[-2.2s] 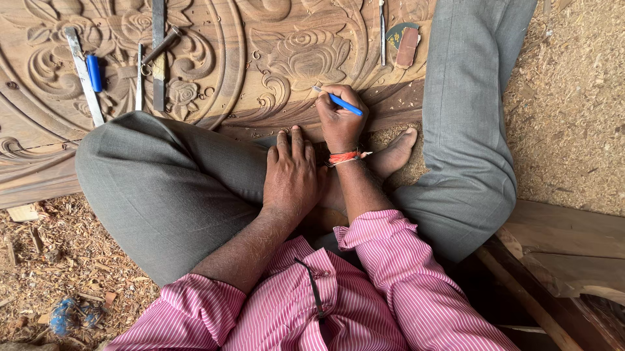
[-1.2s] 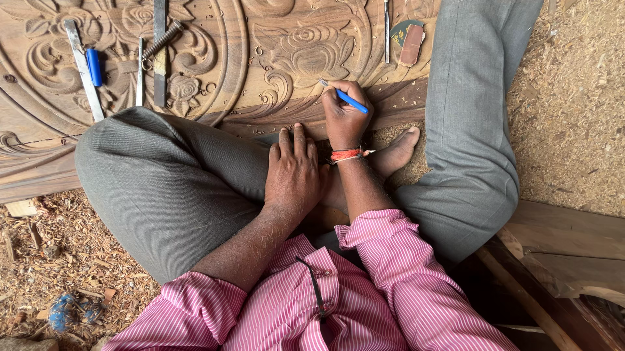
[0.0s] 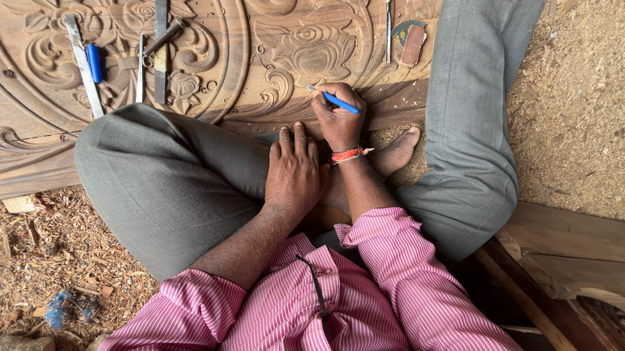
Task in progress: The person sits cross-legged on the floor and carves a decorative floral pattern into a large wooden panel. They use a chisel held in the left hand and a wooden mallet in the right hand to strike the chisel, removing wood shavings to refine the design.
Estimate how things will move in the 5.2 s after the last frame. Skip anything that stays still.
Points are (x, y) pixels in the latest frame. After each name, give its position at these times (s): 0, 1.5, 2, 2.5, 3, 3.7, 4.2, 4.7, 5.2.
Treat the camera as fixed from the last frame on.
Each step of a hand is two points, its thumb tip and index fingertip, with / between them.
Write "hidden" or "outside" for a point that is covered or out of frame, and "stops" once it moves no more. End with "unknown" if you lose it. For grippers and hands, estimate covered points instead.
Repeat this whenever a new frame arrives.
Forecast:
blue-handled carving tool: (334, 99) (344, 98) (390, 93) (375, 94) (366, 93) (367, 95) (370, 97) (365, 94) (356, 95)
right hand: (318, 92)/(321, 89) (329, 89)/(330, 84) (379, 80)/(381, 77) (363, 82)/(366, 78) (352, 82)/(354, 78) (356, 85)/(357, 81) (358, 85)/(360, 84) (353, 84)/(355, 79) (342, 87)/(344, 83)

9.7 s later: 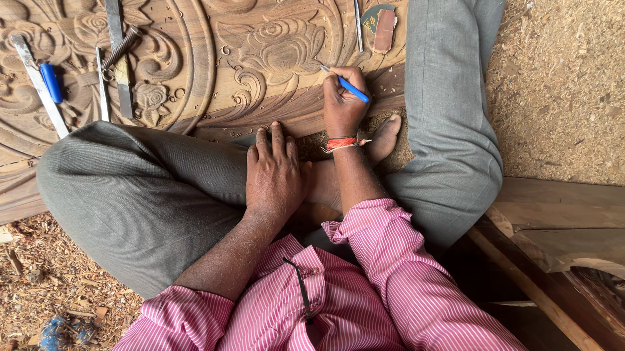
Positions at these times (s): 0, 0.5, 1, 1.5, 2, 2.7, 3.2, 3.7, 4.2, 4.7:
blue-handled carving tool: (345, 84) (344, 78) (336, 75) (342, 72) (343, 74) (282, 43) (146, 39) stops
thin metal chisel: (358, 23) (358, 23) (358, 23) (358, 23) (358, 23) (358, 23) (358, 23) (359, 6) (299, 157) (257, 160)
wooden stick mallet: hidden hidden hidden hidden hidden hidden hidden hidden (501, 78) (461, 65)
left hand: (308, 164)/(284, 136) (307, 164)/(284, 136) (308, 163)/(284, 137) (308, 164)/(285, 137) (309, 163)/(286, 137) (314, 156)/(291, 133) (315, 165)/(303, 143) (319, 160)/(306, 147) (293, 139)/(300, 132) (262, 156)/(261, 148)
right hand: (332, 75)/(332, 72) (328, 69)/(329, 62) (320, 67)/(319, 60) (326, 62)/(327, 54) (326, 64)/(326, 58) (295, 57)/(281, 2) outside (354, 17)/(356, 20) (303, 162)/(302, 153) (453, 101)/(460, 97)

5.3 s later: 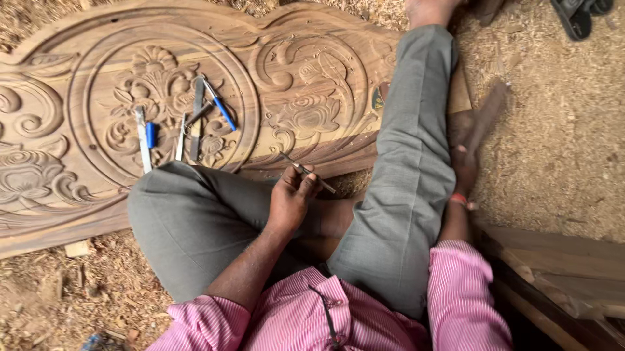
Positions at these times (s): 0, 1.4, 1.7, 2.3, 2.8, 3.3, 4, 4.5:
thin metal chisel: (307, 172) (346, 91) (346, 98) (345, 95) (346, 92) (349, 88) (346, 83) (347, 79)
wooden stick mallet: (485, 122) (411, 81) (404, 85) (378, 83) (384, 88) (396, 86) (377, 80) (390, 81)
left hand: (312, 178)/(312, 172) (336, 91)/(337, 90) (336, 91)/(335, 95) (333, 88)/(329, 93) (328, 87)/(327, 90) (326, 84)/(325, 87) (324, 82)/(322, 84) (324, 80)/(321, 81)
right hand: (459, 144)/(471, 147) (375, 128)/(394, 116) (369, 122)/(389, 115) (350, 122)/(369, 111) (356, 119)/(371, 113) (368, 115)/(382, 113) (356, 120)/(372, 109) (364, 114)/(379, 110)

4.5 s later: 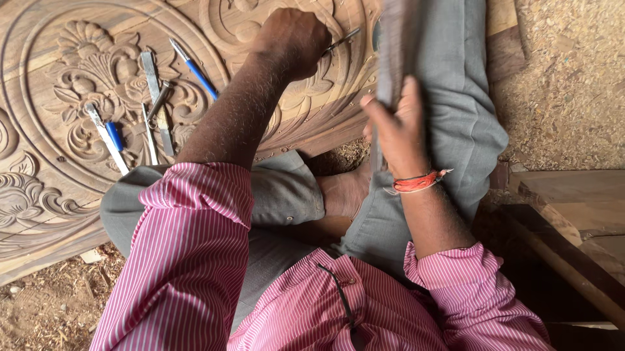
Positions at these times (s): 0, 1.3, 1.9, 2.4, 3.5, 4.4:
thin metal chisel: (336, 44) (334, 44) (334, 46) (333, 50) (332, 57) (332, 63)
wooden stick mallet: (393, 63) (397, 63) (410, 63) (396, 62) (386, 69) (383, 71)
right hand: (364, 97)/(382, 86) (367, 96)/(412, 46) (375, 93)/(421, 45) (365, 102)/(409, 57) (358, 107)/(392, 66) (354, 108)/(386, 73)

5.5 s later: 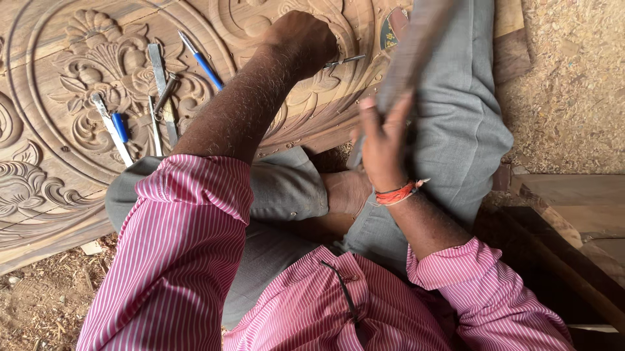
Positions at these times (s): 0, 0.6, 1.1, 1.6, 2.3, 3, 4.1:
thin metal chisel: (340, 61) (338, 55) (336, 43) (332, 35) (330, 27) (320, 29) (306, 22)
wooden stick mallet: (405, 66) (384, 67) (401, 60) (409, 59) (386, 54) (370, 48) (403, 14)
left hand: (312, 51)/(305, 59) (308, 51)/(307, 56) (304, 44)/(305, 51) (302, 43)/(301, 48) (299, 43)/(296, 46) (293, 48)/(290, 50) (296, 49)/(286, 44)
right hand: (368, 102)/(400, 75) (366, 99)/(382, 70) (367, 102)/(400, 58) (378, 103)/(404, 54) (371, 104)/(397, 47) (377, 91)/(402, 25) (388, 50)/outside

